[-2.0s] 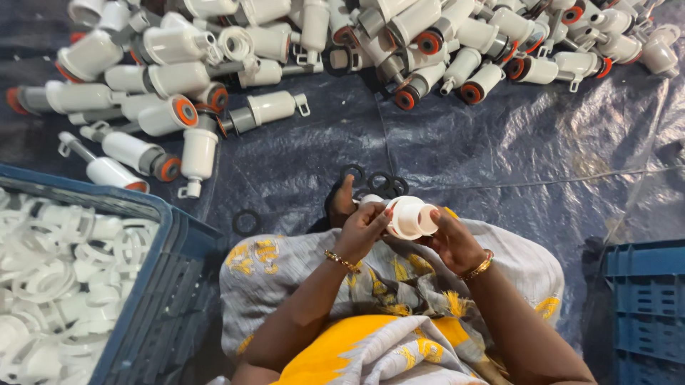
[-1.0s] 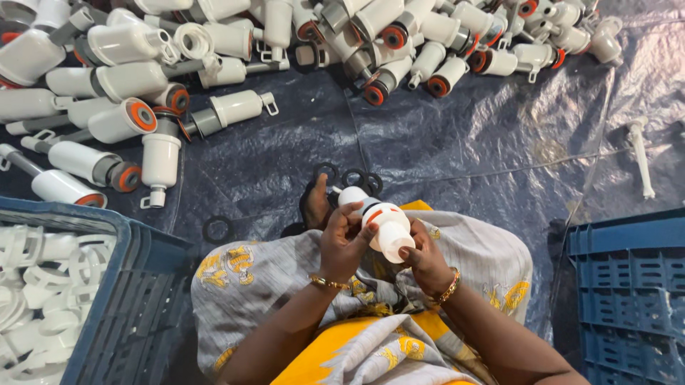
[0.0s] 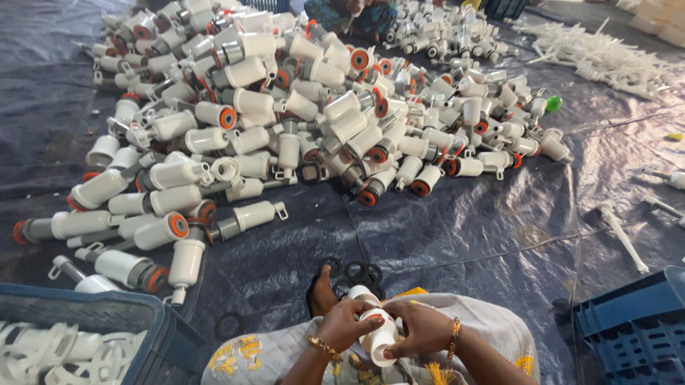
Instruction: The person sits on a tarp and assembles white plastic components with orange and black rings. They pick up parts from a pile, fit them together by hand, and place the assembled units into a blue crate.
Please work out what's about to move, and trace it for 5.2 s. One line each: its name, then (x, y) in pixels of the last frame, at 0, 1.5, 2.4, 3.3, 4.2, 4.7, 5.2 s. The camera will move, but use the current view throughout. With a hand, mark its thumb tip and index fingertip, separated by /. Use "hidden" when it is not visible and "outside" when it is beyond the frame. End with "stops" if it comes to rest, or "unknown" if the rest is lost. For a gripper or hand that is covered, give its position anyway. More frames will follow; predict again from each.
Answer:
white slotted valve base: (379, 337) (399, 372) (380, 329) (381, 328) (387, 310) (382, 300) (376, 291)
white valve body with grey stem and orange seal: (364, 299) (364, 308) (354, 297) (358, 300) (356, 295) (352, 291) (348, 287)
left hand: (382, 321)/(378, 313) (396, 365)/(382, 360) (350, 320)/(357, 319) (363, 329)/(367, 321) (366, 298)/(358, 288) unknown
right hand: (386, 357)/(379, 313) (379, 320)/(378, 326) (397, 321)/(379, 307) (397, 332)/(382, 313) (381, 317)/(376, 303) unknown

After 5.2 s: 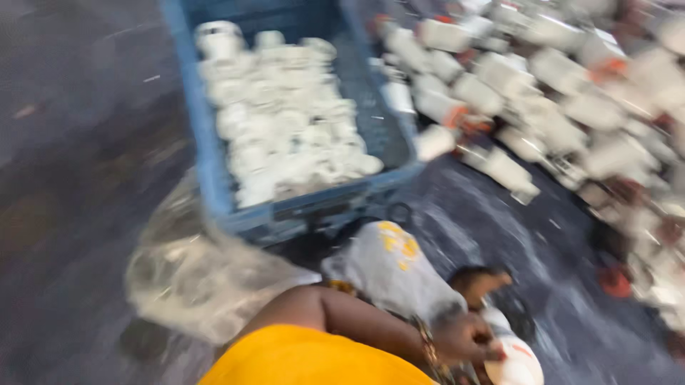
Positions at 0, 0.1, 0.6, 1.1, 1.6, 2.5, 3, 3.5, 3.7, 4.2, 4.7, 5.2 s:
white slotted valve base: (516, 366) (512, 379) outside outside outside outside outside outside (471, 372) (464, 303) (548, 281) (539, 314)
white valve body with grey stem and orange seal: (497, 326) (500, 327) (501, 355) (495, 351) (490, 357) (483, 352) (486, 353) (488, 347) (493, 345) (507, 346) (527, 362) (492, 360)
left hand: (509, 359)/(482, 351) (504, 357)/(484, 348) outside/(465, 370) (466, 378)/(462, 367) outside outside outside outside (478, 346)/(479, 345) (459, 280)/(466, 284) (546, 300)/(548, 261) (535, 308)/(541, 279)
right hand: (512, 380)/(500, 359) outside/(506, 365) outside/(478, 371) outside/(487, 384) outside (472, 378)/(465, 380) (475, 382)/(472, 384) outside/(505, 383) outside/(540, 380) (474, 355)/(525, 337) (495, 380)/(544, 370) outside/(515, 364)

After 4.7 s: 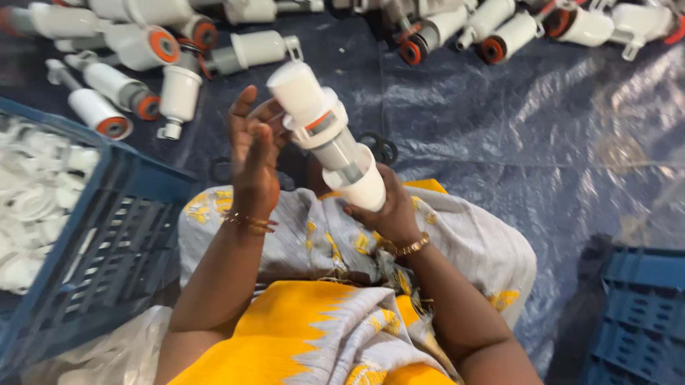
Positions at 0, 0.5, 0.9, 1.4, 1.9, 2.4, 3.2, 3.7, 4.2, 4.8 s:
white slotted valve base: (306, 104) (298, 141) (299, 145) (339, 175) (354, 186) (343, 183) (290, 167) (348, 184) (351, 203) (355, 189)
white valve body with grey stem and orange seal: (353, 174) (322, 203) (322, 209) (340, 223) (353, 214) (350, 216) (347, 165) (352, 208) (345, 166) (354, 143)
left hand: (257, 134)/(254, 96) (280, 143)/(278, 113) (282, 154)/(283, 141) (324, 187)/(315, 168) (340, 201)/(334, 180) (333, 199)/(325, 181) (274, 170)/(271, 154) (340, 215)/(342, 203) (330, 221)/(333, 216) (336, 184)/(344, 175)
right hand: (344, 211)/(369, 167) (325, 238)/(339, 188) (318, 240)/(331, 186) (328, 256)/(340, 191) (343, 222)/(342, 191) (362, 229)/(351, 202) (346, 208)/(352, 171) (355, 198)/(353, 178) (375, 191)/(354, 170) (371, 184)/(366, 153)

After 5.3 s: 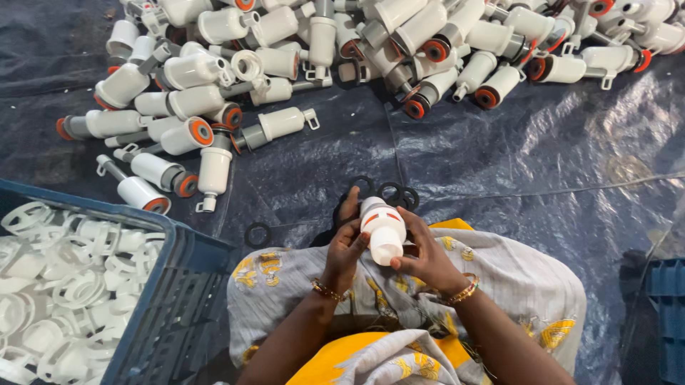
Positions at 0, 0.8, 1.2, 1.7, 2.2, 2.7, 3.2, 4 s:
white slotted valve base: (384, 235) (396, 256) (390, 254) (373, 254) (378, 265) (377, 243) (379, 247) (395, 252)
white valve body with grey stem and orange seal: (375, 210) (378, 223) (377, 224) (367, 214) (357, 199) (361, 182) (369, 218) (380, 227)
left hand: (366, 232)/(371, 219) (373, 242)/(381, 235) (370, 248)/(376, 237) (352, 254)/(357, 238) (367, 259)/(359, 235) (358, 252)/(351, 226) (354, 232)/(360, 226) (365, 247)/(375, 235)
right hand: (393, 257)/(399, 211) (404, 268)/(401, 229) (396, 271)/(404, 233) (377, 277)/(385, 235) (382, 300)/(384, 228) (383, 279)/(394, 220) (389, 273)/(381, 244) (410, 258)/(400, 238)

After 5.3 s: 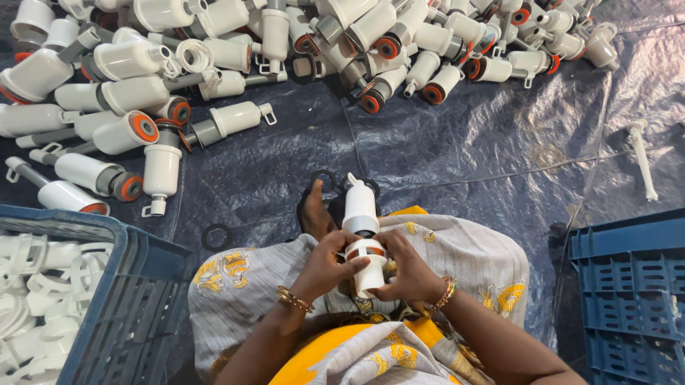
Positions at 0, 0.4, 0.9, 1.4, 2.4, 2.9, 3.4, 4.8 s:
white slotted valve base: (367, 267) (376, 277) (305, 245) (278, 208) (268, 218) (272, 218) (268, 218) (270, 200)
white valve body with grey stem and orange seal: (360, 210) (362, 228) (347, 224) (335, 222) (319, 231) (321, 231) (322, 244) (317, 223)
left hand: (365, 261)/(358, 241) (376, 267)/(367, 254) (290, 230)/(308, 223) (236, 200)/(275, 185) (255, 203)/(251, 197) (257, 201)/(253, 196) (261, 209)/(259, 194) (288, 207)/(286, 188)
right hand: (374, 291)/(375, 238) (379, 300)/(379, 251) (357, 249)/(361, 202) (338, 248)/(350, 208) (325, 258)/(334, 214) (324, 261)/(326, 225) (334, 269)/(329, 246) (330, 237)/(322, 219)

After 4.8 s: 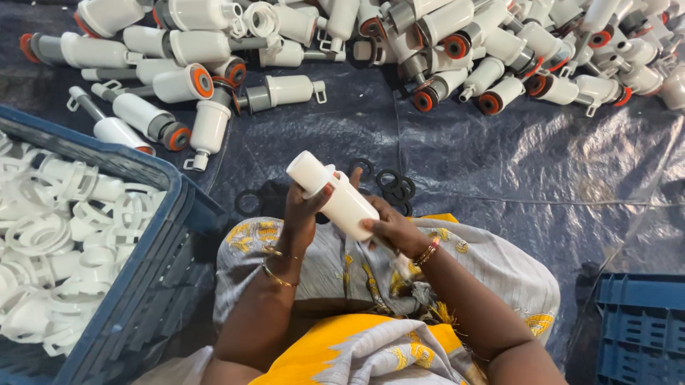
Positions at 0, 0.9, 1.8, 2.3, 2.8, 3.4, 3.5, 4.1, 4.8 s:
white slotted valve base: (312, 178) (335, 177) (317, 177) (275, 168) (347, 167) (436, 156) (420, 148) (339, 183) (303, 179)
white valve body with grey stem and orange seal: (351, 210) (357, 223) (347, 215) (326, 186) (391, 167) (460, 139) (464, 146) (397, 170) (344, 210)
left hand: (330, 188)/(329, 169) (313, 181)/(340, 166) (323, 194)/(327, 173) (284, 173)/(284, 160) (324, 187)/(343, 185) (329, 189)/(336, 185) (331, 189)/(337, 183) (355, 207)/(348, 183) (309, 180)/(311, 169)
right hand: (363, 226)/(356, 206) (375, 238)/(347, 243) (349, 241)/(346, 216) (344, 224)/(356, 197) (384, 177)/(400, 161) (438, 131)/(478, 119) (462, 128)/(480, 127) (413, 175)/(388, 170) (346, 241)/(360, 195)

